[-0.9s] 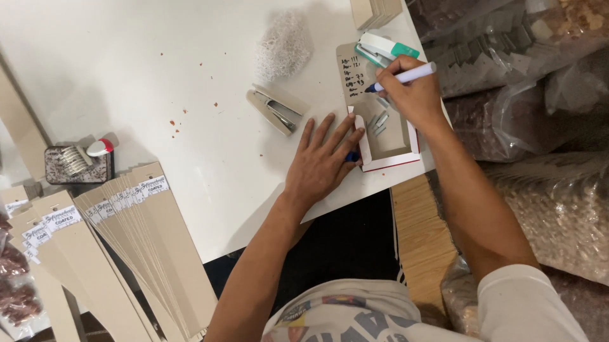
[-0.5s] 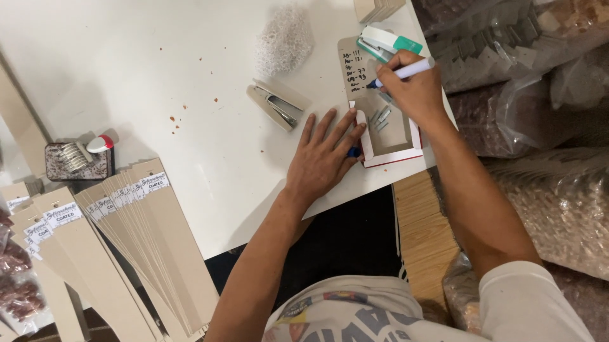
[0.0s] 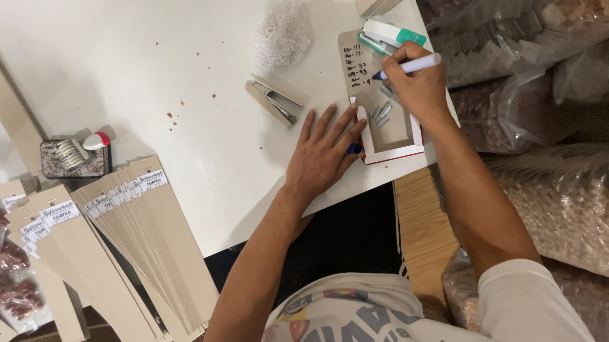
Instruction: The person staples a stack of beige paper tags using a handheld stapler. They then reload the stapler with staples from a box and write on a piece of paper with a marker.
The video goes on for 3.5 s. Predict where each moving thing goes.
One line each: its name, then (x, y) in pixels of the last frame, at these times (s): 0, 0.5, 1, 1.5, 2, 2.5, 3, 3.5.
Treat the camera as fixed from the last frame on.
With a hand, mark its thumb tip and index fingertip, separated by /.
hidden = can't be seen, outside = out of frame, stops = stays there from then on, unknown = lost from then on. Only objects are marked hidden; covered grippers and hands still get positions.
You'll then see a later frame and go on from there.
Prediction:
white marker with blue tip: (407, 66) (413, 69) (385, 61) (383, 61) (383, 62) (385, 61) (385, 61) (425, 126)
right hand: (385, 59)/(391, 72) (391, 59)/(396, 70) (365, 49)/(372, 63) (367, 48)/(372, 61) (365, 49)/(371, 61) (368, 50)/(373, 62) (369, 49)/(374, 61) (400, 95)/(404, 112)

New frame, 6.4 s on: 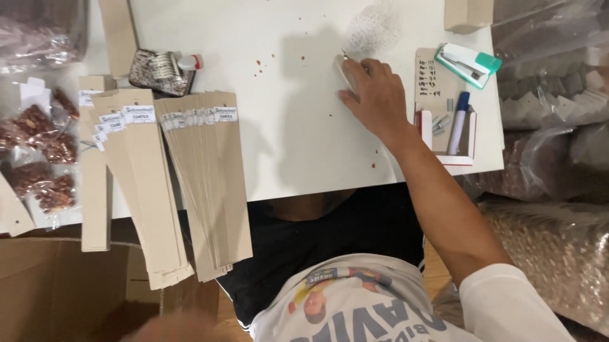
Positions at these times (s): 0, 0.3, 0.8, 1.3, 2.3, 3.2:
beige metal stapler: (347, 72) (383, 110) (392, 117) stops
white mesh bundle: (373, 29) (373, 29) (373, 26) (480, 84) (446, 94) (446, 94)
large open cardboard box: (90, 293) (90, 293) (90, 293) (90, 293) outside outside
right hand: (344, 91)/(348, 67) (380, 122)/(384, 90) (389, 28)/(385, 11) (495, 95)/(512, 69) (270, 182)/(271, 146) (274, 179)/(274, 150)

